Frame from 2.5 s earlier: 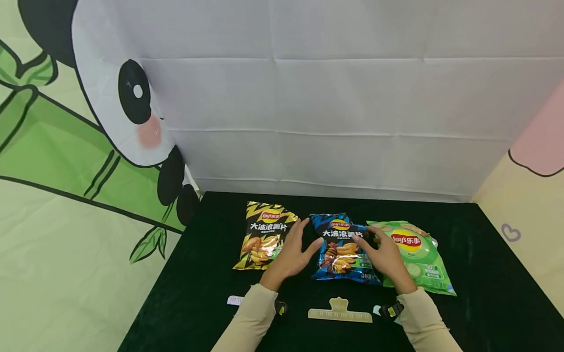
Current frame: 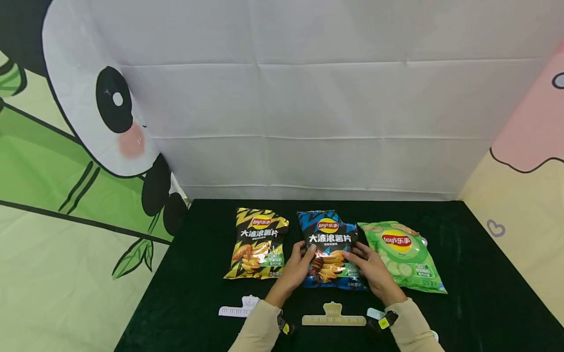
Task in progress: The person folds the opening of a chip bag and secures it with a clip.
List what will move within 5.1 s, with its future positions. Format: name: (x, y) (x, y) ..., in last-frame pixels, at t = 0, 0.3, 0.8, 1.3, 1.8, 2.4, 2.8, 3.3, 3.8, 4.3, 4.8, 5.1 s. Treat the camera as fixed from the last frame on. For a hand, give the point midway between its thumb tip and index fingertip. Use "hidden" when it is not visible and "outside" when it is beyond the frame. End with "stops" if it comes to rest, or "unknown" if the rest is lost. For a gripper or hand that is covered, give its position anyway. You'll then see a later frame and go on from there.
blue chip bag: (330, 249) (327, 249) (323, 251) (318, 255) (315, 258) (315, 261) (316, 262) (317, 262) stops
left hand: (302, 242) (299, 241) (301, 243) (297, 242) (290, 241) (278, 211) (301, 216) (303, 223) (301, 222) (300, 222) (301, 225) (300, 227)
right hand: (343, 245) (340, 245) (338, 244) stops

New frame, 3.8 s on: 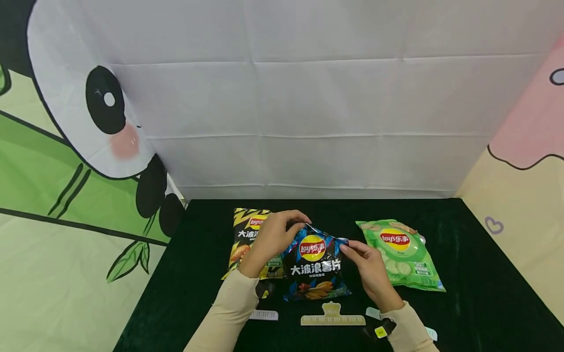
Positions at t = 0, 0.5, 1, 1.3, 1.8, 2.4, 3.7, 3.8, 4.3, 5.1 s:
left hand: (299, 222) (297, 222) (298, 225) (298, 227) (298, 229) (303, 230) stops

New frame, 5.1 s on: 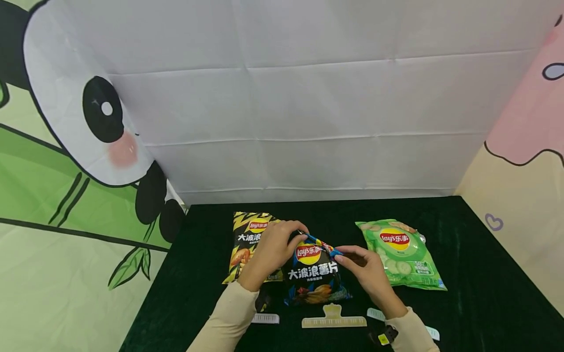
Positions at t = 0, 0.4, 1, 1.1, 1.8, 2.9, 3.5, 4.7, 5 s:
beige bag clip: (333, 320) (333, 320) (333, 320) (333, 320) (333, 324) (347, 257) (336, 248) (329, 252) (328, 252)
left hand: (300, 234) (297, 231) (296, 230) (296, 230) (296, 231) (295, 231) (297, 238) (291, 225) (289, 221)
right hand: (328, 252) (339, 275) (329, 309) (329, 310) (328, 316) (346, 257) (337, 246) (328, 247) (326, 247)

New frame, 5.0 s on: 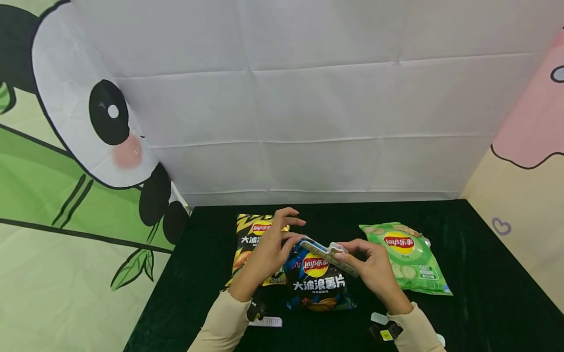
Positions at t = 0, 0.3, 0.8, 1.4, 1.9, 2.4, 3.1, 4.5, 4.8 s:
blue chip bag: (319, 278) (319, 279) (319, 279) (318, 277) (318, 278) (318, 270) (319, 253) (327, 240) (327, 243)
beige bag clip: (330, 255) (328, 255) (330, 256) (330, 254) (332, 259) (330, 246) (330, 229) (335, 216) (335, 220)
left hand: (292, 224) (292, 224) (284, 227) (292, 271) (292, 274) (294, 281) (297, 265) (305, 243) (305, 247)
right hand: (329, 250) (326, 249) (327, 247) (328, 249) (331, 265) (329, 275) (330, 261) (338, 244) (338, 247)

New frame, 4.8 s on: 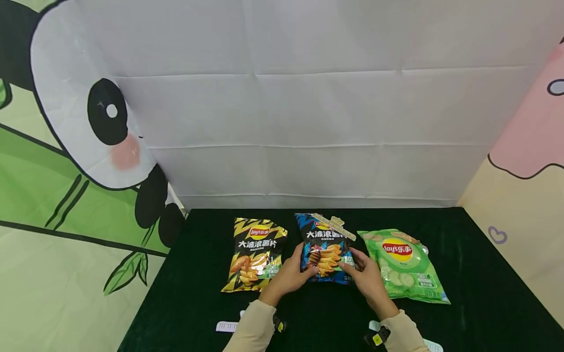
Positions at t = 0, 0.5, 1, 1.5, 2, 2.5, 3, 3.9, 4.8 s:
left hand: (304, 252) (303, 255) (292, 244) (251, 240) (231, 251) (229, 257) (232, 259) (229, 262) (234, 260)
right hand: (337, 253) (337, 256) (342, 246) (321, 241) (286, 246) (272, 262) (267, 266) (263, 272) (273, 264)

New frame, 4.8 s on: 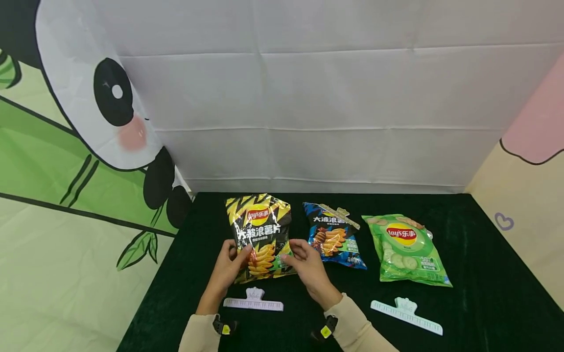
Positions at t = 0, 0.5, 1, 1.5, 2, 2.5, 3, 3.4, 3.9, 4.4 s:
yellow and black chip bag: (262, 239) (277, 243) (297, 253) (313, 262) (319, 271) stops
left hand: (240, 242) (255, 241) (272, 247) (286, 254) (294, 261) (294, 259) (285, 239) (300, 220) (316, 229) (314, 229)
right hand: (278, 245) (296, 244) (317, 251) (332, 262) (335, 270) (338, 254) (339, 250) stops

